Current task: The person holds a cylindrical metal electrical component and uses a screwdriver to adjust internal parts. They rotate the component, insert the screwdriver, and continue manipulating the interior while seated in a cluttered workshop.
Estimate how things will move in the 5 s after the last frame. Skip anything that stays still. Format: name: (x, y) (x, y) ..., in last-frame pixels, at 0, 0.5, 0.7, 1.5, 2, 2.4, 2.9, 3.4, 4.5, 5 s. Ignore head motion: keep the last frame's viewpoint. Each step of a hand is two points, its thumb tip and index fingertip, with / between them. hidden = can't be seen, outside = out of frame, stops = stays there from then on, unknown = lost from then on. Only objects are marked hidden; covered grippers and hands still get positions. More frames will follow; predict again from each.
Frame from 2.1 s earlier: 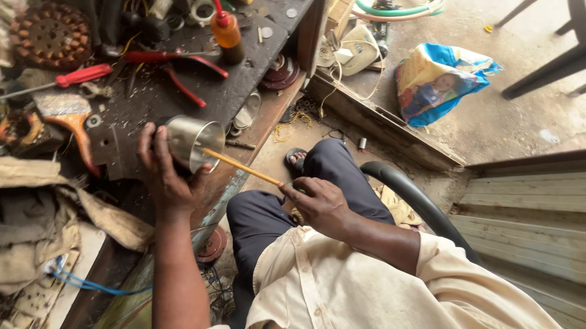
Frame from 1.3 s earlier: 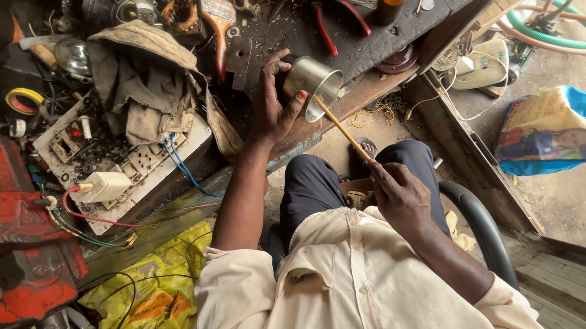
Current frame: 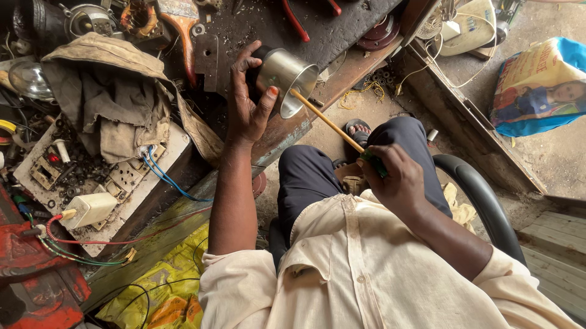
steel mixer jar with black base: (287, 79) (286, 79) (286, 79) (283, 78) (283, 77) (280, 79) (276, 78) stops
long yellow screwdriver with green handle: (344, 135) (348, 132) (347, 136) (347, 134) (347, 132) (349, 133) (342, 132) (341, 132) (333, 131) (332, 133)
left hand: (274, 89)/(259, 59) (274, 90)/(258, 59) (276, 88)/(259, 58) (272, 90)/(253, 53) (272, 91)/(251, 49) (267, 92)/(249, 60) (265, 90)/(246, 59) (264, 90)/(244, 57) (263, 91)/(237, 55) (264, 90)/(233, 56)
right hand: (362, 162)/(371, 149) (366, 157)/(375, 145) (365, 156)/(368, 144) (364, 153)/(369, 149) (365, 152)/(368, 146) (365, 151)/(368, 146) (358, 152)/(361, 147) (358, 152)/(361, 141) (353, 159)/(361, 149) (352, 162)/(359, 153)

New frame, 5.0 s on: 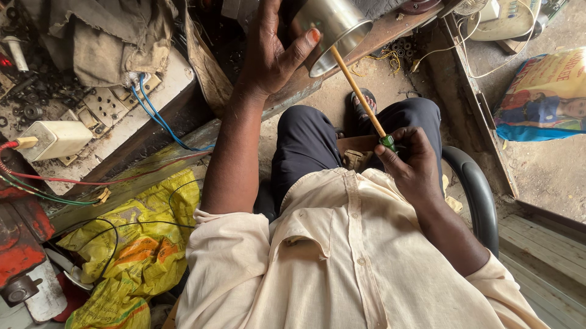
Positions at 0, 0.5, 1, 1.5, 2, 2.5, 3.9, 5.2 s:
steel mixer jar with black base: (331, 26) (330, 27) (330, 24) (321, 40) (324, 36) (328, 18) (321, 39) (300, 29)
long yellow screwdriver with green handle: (369, 110) (368, 111) (358, 112) (357, 112) (362, 108) (369, 103) (356, 108) (350, 104)
left hand: (316, 37)/outside (316, 36)/outside (313, 30)/outside outside/(299, 8) outside/(300, 1) outside (289, 2)/(293, 14) (279, 11)/(280, 2)
right hand: (381, 147)/(389, 139) (382, 145)/(383, 138) (369, 143)/(365, 134) (367, 141)/(373, 128) (370, 140)/(376, 125) (376, 141)/(382, 125) (364, 150)/(375, 121) (369, 144)/(381, 131)

